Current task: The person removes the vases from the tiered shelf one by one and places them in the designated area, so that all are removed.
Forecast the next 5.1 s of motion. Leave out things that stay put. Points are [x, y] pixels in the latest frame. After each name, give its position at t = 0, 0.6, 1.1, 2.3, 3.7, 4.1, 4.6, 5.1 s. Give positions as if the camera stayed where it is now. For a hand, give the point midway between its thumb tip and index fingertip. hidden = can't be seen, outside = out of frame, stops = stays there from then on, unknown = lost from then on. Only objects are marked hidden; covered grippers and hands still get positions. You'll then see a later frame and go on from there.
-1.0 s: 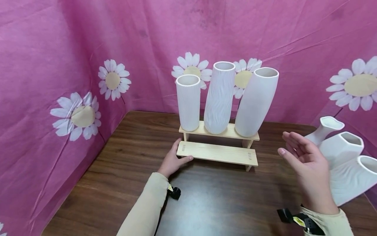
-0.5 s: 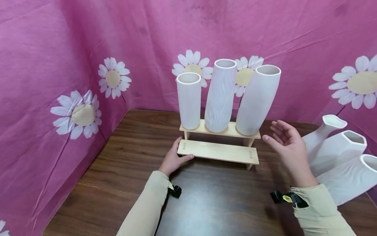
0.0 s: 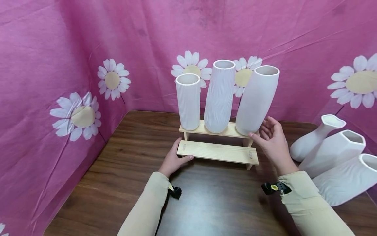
smooth white barrel-shaped vase: [257, 101] [257, 101] [257, 101] [263, 100] [296, 109] [295, 117] [288, 123] [284, 129]
right hand: [267, 124] [259, 116] [258, 117] [263, 116] [288, 126] [287, 132] [283, 137] [281, 142]

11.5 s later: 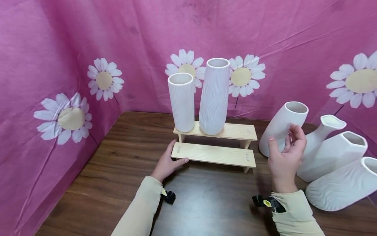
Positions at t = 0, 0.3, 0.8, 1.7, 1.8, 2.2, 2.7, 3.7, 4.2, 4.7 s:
right hand: [291, 132] [275, 130] [247, 130] [233, 126] [233, 126] [228, 124] [222, 120] [218, 118] [218, 118] [221, 122]

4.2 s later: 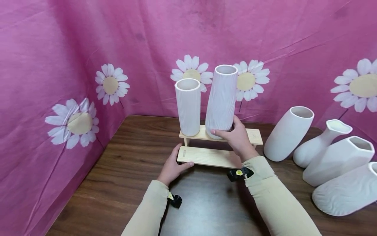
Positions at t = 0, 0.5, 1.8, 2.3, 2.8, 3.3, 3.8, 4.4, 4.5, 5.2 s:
tall white vase with wavy texture: [221, 102] [225, 106] [247, 118] [256, 123] [262, 128] [273, 135] [276, 136] [290, 137] [292, 137] [299, 144]
right hand: [224, 122] [226, 126] [243, 140] [253, 144] [260, 148] [270, 155] [274, 155] [283, 157] [284, 158] [289, 163]

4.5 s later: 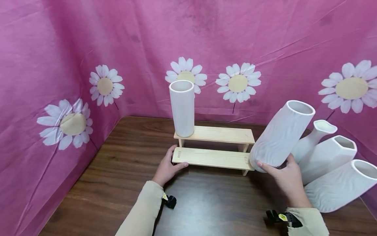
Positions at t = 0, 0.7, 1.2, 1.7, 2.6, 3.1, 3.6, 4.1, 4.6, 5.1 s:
tall white vase with wavy texture: [282, 136] [289, 143] [289, 148] [286, 150] [289, 149] [288, 147] [287, 145] stops
right hand: [275, 157] [280, 162] [281, 165] [281, 168] [283, 166] [284, 164] [283, 162] [282, 161] [285, 159] [298, 154]

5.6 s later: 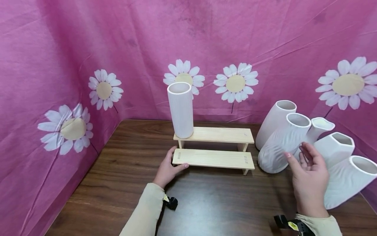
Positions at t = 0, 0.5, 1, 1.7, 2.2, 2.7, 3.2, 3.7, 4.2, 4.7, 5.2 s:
right hand: [304, 149] [290, 145] [266, 141] [241, 138] [229, 136] [219, 133] [208, 129] [204, 126] [198, 124] [190, 122] [185, 119]

